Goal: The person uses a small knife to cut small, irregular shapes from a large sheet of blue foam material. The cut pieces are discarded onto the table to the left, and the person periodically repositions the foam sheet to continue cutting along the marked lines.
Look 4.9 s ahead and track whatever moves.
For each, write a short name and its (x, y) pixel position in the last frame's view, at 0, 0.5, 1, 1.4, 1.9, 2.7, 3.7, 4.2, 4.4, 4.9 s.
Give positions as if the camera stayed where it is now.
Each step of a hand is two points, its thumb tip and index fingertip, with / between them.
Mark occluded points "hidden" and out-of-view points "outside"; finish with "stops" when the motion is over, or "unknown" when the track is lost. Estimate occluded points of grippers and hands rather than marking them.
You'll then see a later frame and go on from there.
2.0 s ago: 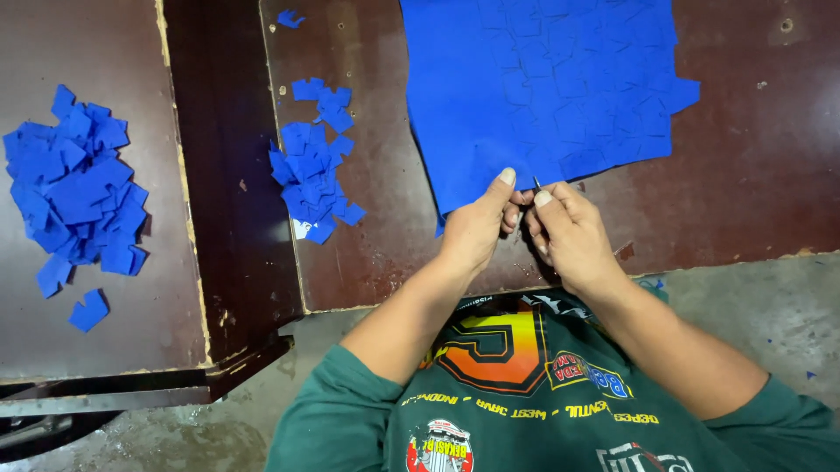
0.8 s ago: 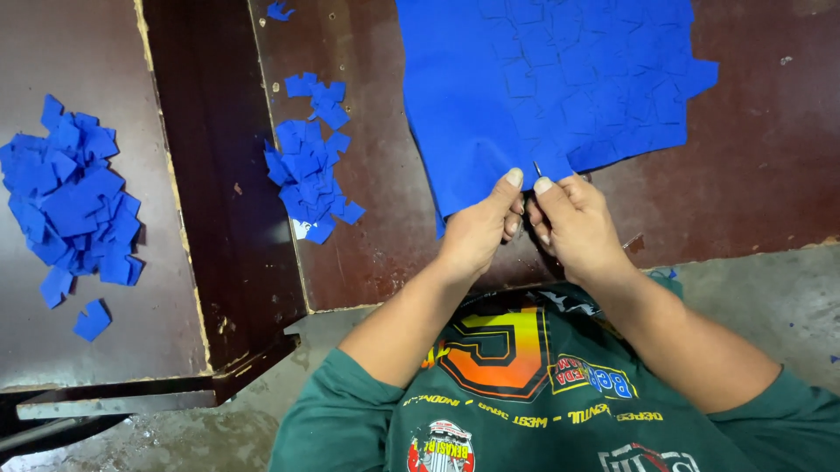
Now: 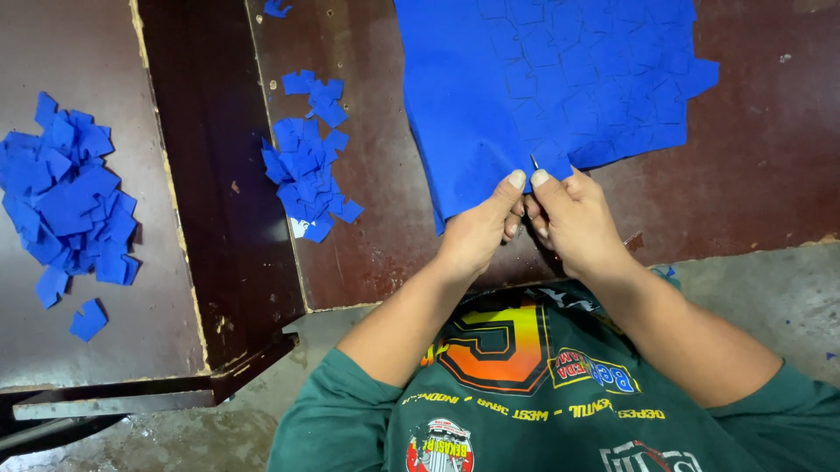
large blue foam sheet: (542, 83) (545, 76) (529, 81) (523, 99) (528, 105) (533, 104) (536, 104) (539, 104) (540, 105) (524, 114)
small red-handled snips: (541, 184) (555, 239) (612, 120) (600, 145) (587, 167) (543, 260) (536, 234) (532, 232) (532, 232) (563, 254)
left hand: (518, 172)/(524, 211) (514, 172)/(521, 210) (497, 191)/(497, 188) (506, 194)/(514, 209) (504, 188)/(507, 207) (509, 195)/(507, 218) (512, 198)/(510, 222) (512, 199)/(514, 224) (512, 199)/(514, 226) (509, 206)/(508, 232)
right hand: (534, 173)/(530, 207) (550, 204)/(533, 228) (602, 115)/(598, 111) (593, 145)/(588, 137) (585, 167)/(576, 157) (535, 228)/(516, 237) (533, 207)/(515, 227) (527, 209)/(510, 224) (528, 207)/(511, 226) (561, 225)/(541, 225)

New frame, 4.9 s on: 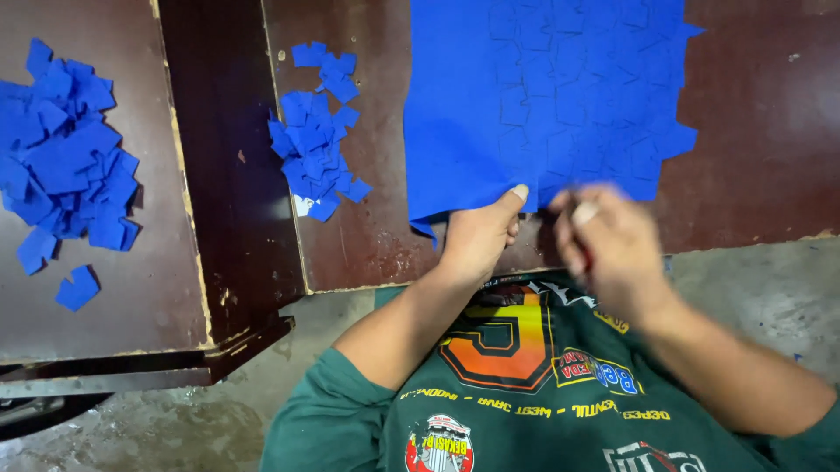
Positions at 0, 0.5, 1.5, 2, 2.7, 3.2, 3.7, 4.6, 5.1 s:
large blue foam sheet: (545, 94) (551, 105) (548, 106) (548, 111) (541, 113) (544, 119) (628, 84) (595, 46) (652, 13)
small red-handled snips: (580, 236) (590, 167) (546, 256) (532, 236) (528, 239) (595, 125) (656, 179) (577, 93) (738, 27)
left hand: (523, 188)/(521, 215) (518, 210)/(504, 233) (498, 194)/(497, 223) (505, 197)/(503, 242) (495, 196)/(503, 249) (499, 200)/(496, 221) (533, 139)/(524, 152) (498, 129)/(498, 145) (540, 67)/(532, 92)
right hand: (580, 207)/(558, 207) (586, 169)/(583, 156) (538, 226)/(518, 244) (531, 213)/(517, 244) (525, 217)/(511, 239) (601, 116)/(585, 112) (678, 151)/(661, 148) (586, 70)/(575, 64) (760, 18)/(749, 3)

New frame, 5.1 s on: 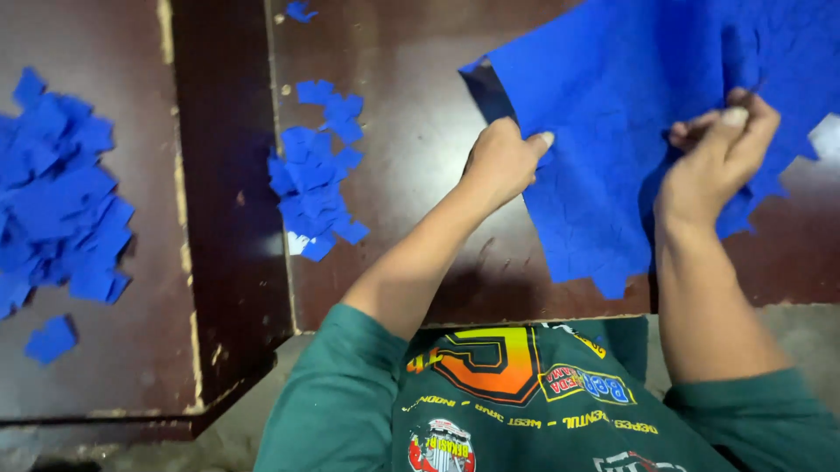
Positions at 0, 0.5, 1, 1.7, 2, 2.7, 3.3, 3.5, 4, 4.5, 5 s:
large blue foam sheet: (650, 98) (638, 88) (635, 89) (649, 104) (641, 104) (629, 108) (624, 118) (624, 122) (622, 129) (618, 132) (615, 133)
small red-handled snips: (723, 118) (548, 212) (547, 216) (538, 227) (537, 223) (535, 226) (544, 243) (544, 243) (539, 246) (539, 248) (613, 181)
left hand: (545, 135)/(534, 156) (521, 142)/(516, 162) (506, 140)/(502, 163) (508, 155)/(498, 173) (506, 167)/(497, 185) (499, 197)/(496, 207) (505, 204)/(505, 213) (505, 204)/(503, 217) (504, 205)/(503, 216) (506, 207)/(504, 215) (513, 205)/(505, 220)
right hand: (743, 114)/(733, 97) (544, 186)/(523, 186) (541, 186)/(520, 190) (533, 197)/(511, 202) (535, 194)/(510, 199) (539, 198)/(515, 205) (543, 215)/(519, 218) (543, 215)/(519, 218) (546, 219)/(519, 222) (543, 222)/(518, 227) (593, 176)/(603, 162)

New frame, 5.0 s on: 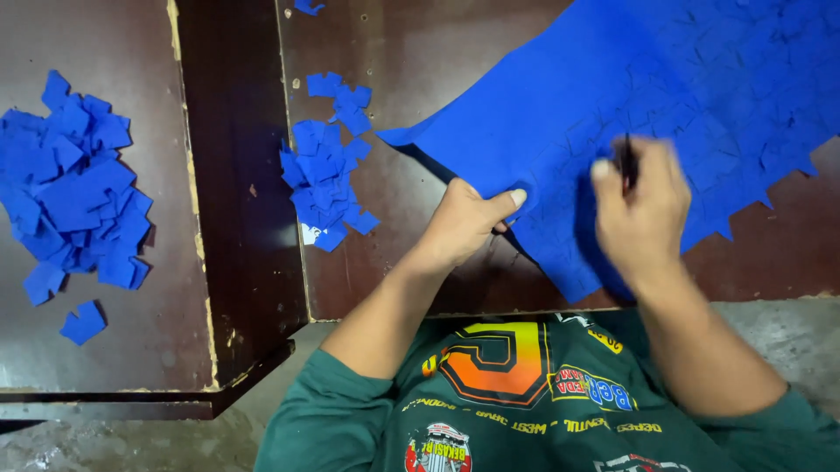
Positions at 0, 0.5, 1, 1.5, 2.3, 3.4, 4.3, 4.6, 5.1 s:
large blue foam sheet: (630, 118) (644, 126) (651, 130) (613, 98) (618, 79) (635, 94) (639, 88) (632, 89) (663, 95)
small red-handled snips: (627, 168) (633, 134) (680, 111) (700, 88) (738, 166) (719, 242) (679, 225) (662, 269) (716, 196)
left hand: (523, 195)/(515, 210) (456, 114)/(431, 101) (566, 192)/(588, 140) (611, 217)/(594, 154) (634, 218)/(633, 194) (626, 225)/(638, 208) (623, 206)/(618, 208) (613, 202)/(608, 209) (626, 199)/(630, 192)
right hand: (606, 164)/(616, 149) (625, 147)/(645, 112) (675, 113)/(694, 95) (685, 94)/(714, 74) (737, 168)/(734, 152) (722, 214)/(693, 220) (684, 217)/(655, 208) (659, 238)/(633, 238) (723, 192)/(713, 157)

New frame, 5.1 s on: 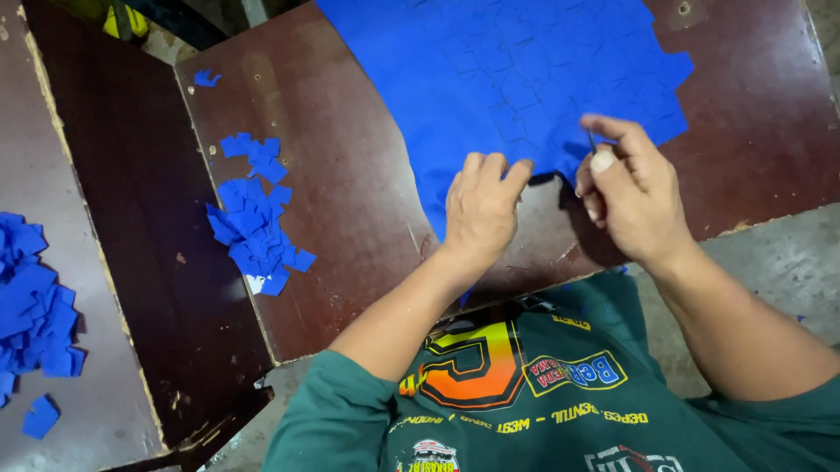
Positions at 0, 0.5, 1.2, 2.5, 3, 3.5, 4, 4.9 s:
large blue foam sheet: (518, 81) (518, 87) (515, 82) (503, 82) (503, 82) (503, 82) (503, 82) (459, 84)
small red-handled snips: (596, 160) (565, 183) (580, 216) (543, 178) (540, 176) (541, 175) (543, 180) (560, 100)
left hand: (524, 181)/(526, 173) (513, 193)/(518, 186) (509, 182)/(505, 175) (502, 188)/(509, 183) (503, 176)/(506, 177) (500, 175)/(504, 178) (506, 177)/(504, 178) (530, 204)/(497, 143)
right hand: (598, 155)/(584, 125) (550, 193)/(557, 176) (565, 186)/(547, 189) (544, 177)/(546, 197) (536, 175)/(536, 200) (538, 175)/(537, 199) (540, 179)/(539, 203) (550, 113)/(577, 99)

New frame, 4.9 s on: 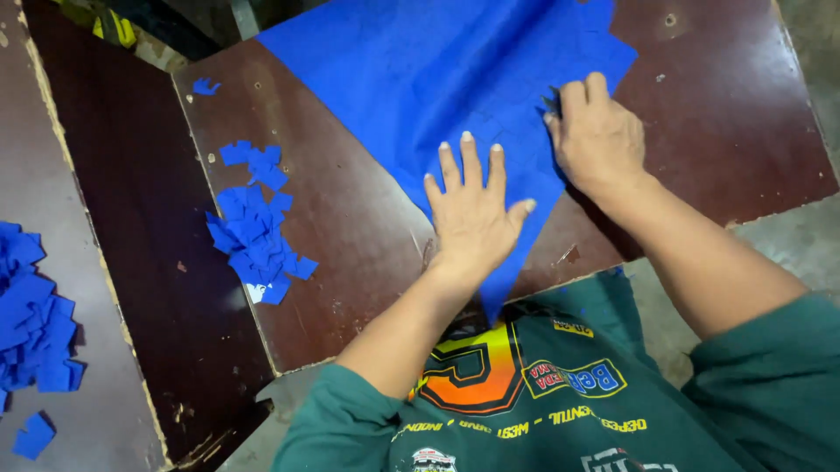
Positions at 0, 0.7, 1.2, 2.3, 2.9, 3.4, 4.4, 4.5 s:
large blue foam sheet: (459, 89) (451, 91) (450, 107) (441, 105) (428, 113) stops
small red-handled snips: (555, 105) (556, 108) (578, 111) (610, 149) (608, 124) (617, 119) (580, 173) (579, 172)
left hand: (529, 206)/(496, 147) (513, 132)/(504, 143) (426, 132)/(414, 78) (565, 188)/(556, 160) (554, 163)/(552, 112) (549, 161)/(547, 129) stops
right hand: (546, 117)/(572, 104) (552, 114)/(566, 95) (570, 122)/(587, 97) (589, 163)/(622, 151) (583, 130)/(589, 120) (614, 121)/(610, 108) (583, 171)/(576, 176) (581, 169)/(575, 175)

